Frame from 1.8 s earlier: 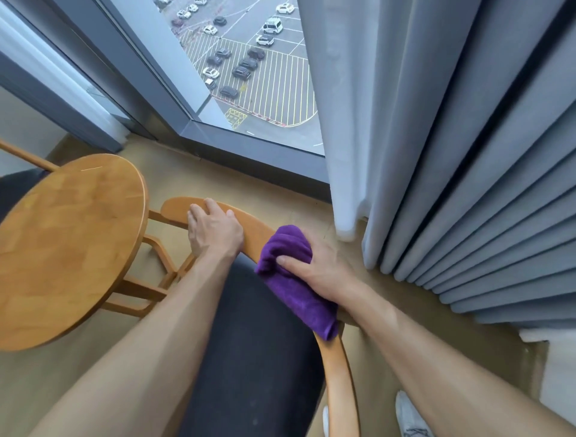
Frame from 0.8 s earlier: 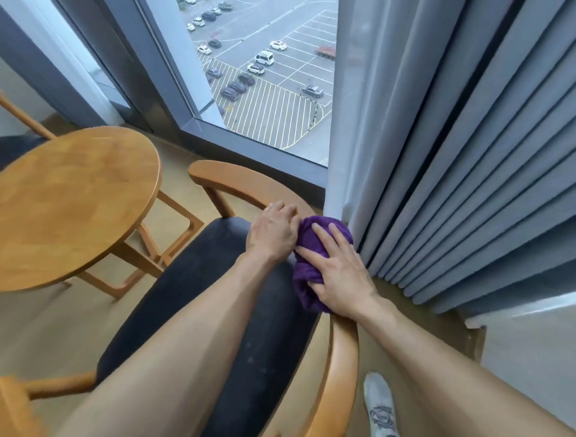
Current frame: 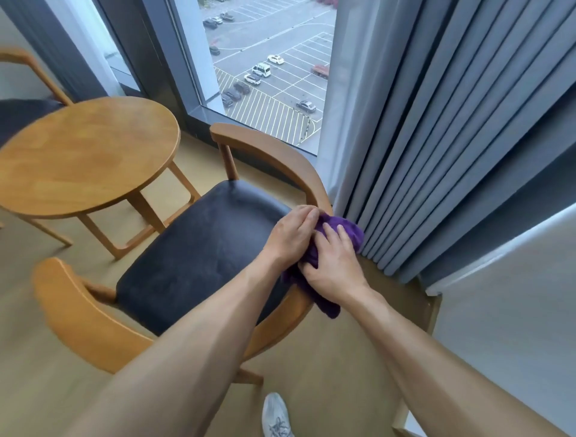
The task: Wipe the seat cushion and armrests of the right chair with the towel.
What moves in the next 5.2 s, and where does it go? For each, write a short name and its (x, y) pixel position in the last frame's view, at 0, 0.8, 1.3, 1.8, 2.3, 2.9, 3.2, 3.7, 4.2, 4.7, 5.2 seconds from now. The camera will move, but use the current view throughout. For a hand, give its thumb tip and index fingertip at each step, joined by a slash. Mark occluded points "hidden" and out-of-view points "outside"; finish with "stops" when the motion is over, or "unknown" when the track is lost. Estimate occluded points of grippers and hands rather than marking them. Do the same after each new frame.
purple towel: (328, 256) (333, 261) (298, 298) (287, 317) (289, 310) (268, 334) (276, 316) (152, 368) (81, 322) (99, 338) outside
left hand: (314, 211)/(326, 215) (344, 232)/(328, 218) (290, 279)/(294, 296) (283, 287)/(298, 303) (287, 291)/(299, 303) (268, 303)/(279, 319) (285, 296)/(299, 283) (179, 363)/(175, 342) (101, 321)/(110, 305) (92, 359)/(124, 322) outside
right hand: (302, 260)/(307, 230) (367, 228)/(351, 230) (345, 237)/(324, 240) (361, 249)/(348, 246) (358, 250)/(351, 244) (338, 248)/(335, 241) (318, 267)/(338, 252) (316, 271)/(344, 258) (176, 336)/(190, 325) (165, 342)/(184, 326) outside

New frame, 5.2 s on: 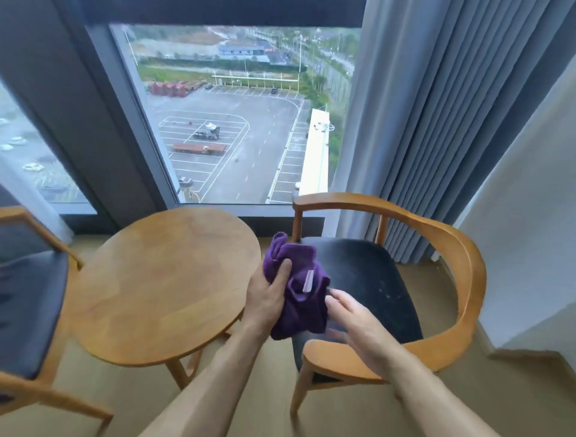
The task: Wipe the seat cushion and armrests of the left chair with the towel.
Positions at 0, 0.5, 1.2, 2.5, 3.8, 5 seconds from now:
purple towel: (297, 287) (211, 205) (12, 143) outside outside outside
left hand: (291, 260)/(293, 260) (105, 176)/(146, 178) outside/(10, 60) outside outside outside
right hand: (318, 301)/(317, 291) (257, 166)/(256, 178) outside outside outside outside

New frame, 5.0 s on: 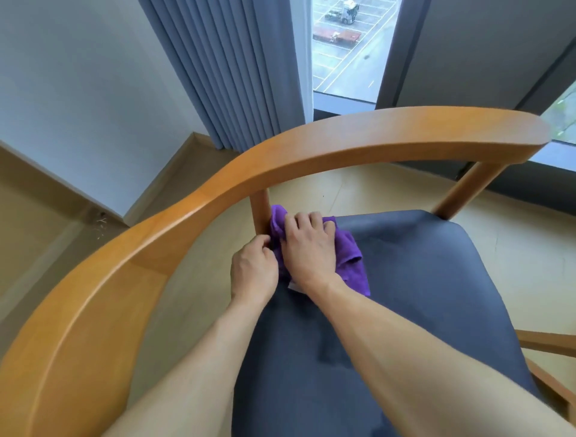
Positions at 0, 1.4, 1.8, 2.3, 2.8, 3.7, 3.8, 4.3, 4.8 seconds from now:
purple towel: (324, 254) (371, 271) (448, 252) (353, 278) (334, 277) (513, 415) (527, 431) outside outside
left hand: (261, 247)/(267, 234) (323, 275)/(300, 220) (331, 250)/(340, 223) (334, 214)/(341, 206) (360, 264)/(338, 243) outside outside outside outside
right hand: (291, 241)/(296, 224) (369, 261)/(365, 237) (455, 228)/(448, 210) (353, 261)/(360, 241) (488, 285)/(474, 270) outside/(562, 321) outside/(557, 327) (534, 353)/(511, 322) (541, 342)/(508, 327)

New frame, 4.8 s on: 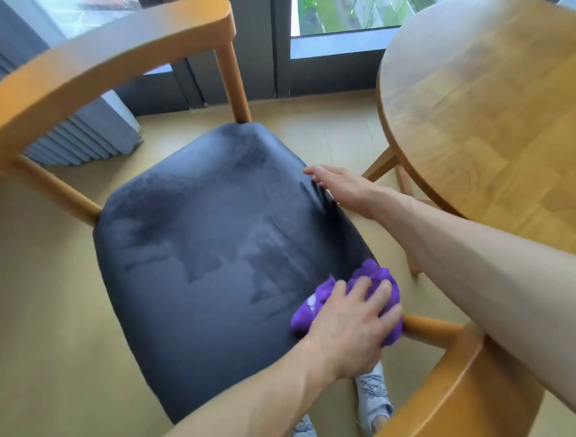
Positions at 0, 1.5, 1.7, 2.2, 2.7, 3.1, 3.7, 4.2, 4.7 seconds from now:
purple towel: (349, 305) (227, 261) (220, 253) (126, 218) (141, 227) (228, 375) (210, 416) (339, 313) (253, 334)
left hand: (373, 343)/(390, 309) (117, 253)/(138, 259) (92, 286)/(119, 291) (6, 241)/(26, 239) (6, 215)/(32, 220) (25, 219)/(50, 220) (58, 224)/(75, 228) (76, 222)/(93, 221) (126, 226)/(135, 226)
right hand: (312, 167)/(302, 173) (224, 295)/(223, 233) (237, 271)/(218, 225) (108, 227)/(92, 209) (96, 247)/(86, 239) (232, 373)/(210, 401) outside (338, 345)/(341, 358) (256, 341)/(244, 354)

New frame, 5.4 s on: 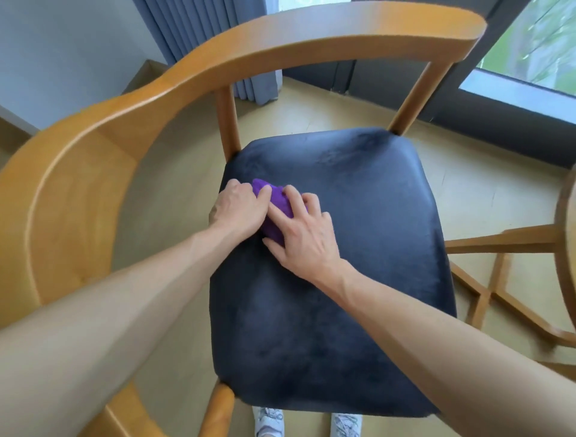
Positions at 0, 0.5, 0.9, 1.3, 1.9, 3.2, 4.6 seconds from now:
purple towel: (275, 209) (325, 213) (274, 231) (299, 179) (307, 206) (401, 182) (398, 161)
left hand: (262, 183)/(250, 198) (283, 181)/(279, 199) (281, 197)/(276, 197) (288, 163)/(278, 147) (323, 203)/(310, 171) (429, 190)/(431, 154) (439, 161)/(437, 152)
right hand: (270, 238)/(267, 196) (317, 204)/(334, 184) (290, 215)/(289, 213) (318, 182)/(329, 141) (385, 214)/(381, 203) (460, 167)/(441, 179) (417, 250)/(435, 209)

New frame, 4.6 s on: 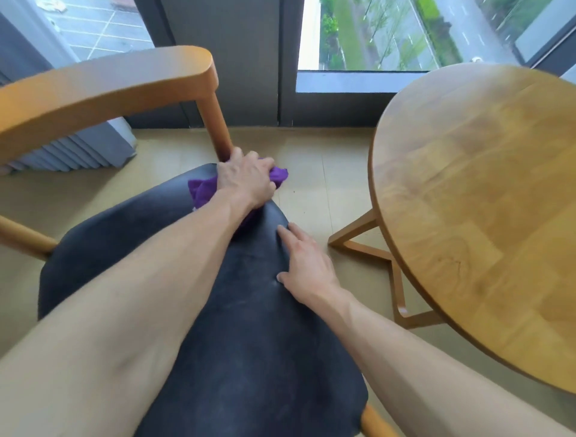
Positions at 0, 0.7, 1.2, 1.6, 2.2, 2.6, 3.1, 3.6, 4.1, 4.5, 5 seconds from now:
purple towel: (234, 191) (282, 220) (323, 323) (299, 407) (272, 382) outside (147, 342) (219, 349) (140, 258) (119, 380) (122, 381)
left hand: (269, 177)/(267, 168) (304, 217)/(304, 213) (387, 360)/(378, 355) outside (310, 418)/(333, 394) outside (168, 312)/(142, 291) (61, 335)/(70, 311) outside outside outside/(14, 301)
right hand: (279, 274)/(279, 226) (286, 275)/(343, 227) (345, 211)/(331, 231) (308, 263)/(298, 241) (264, 287)/(248, 267) (275, 319)/(247, 281) (244, 287)/(241, 260) (187, 331)/(183, 282) (96, 232)/(92, 217) outside outside/(23, 426)

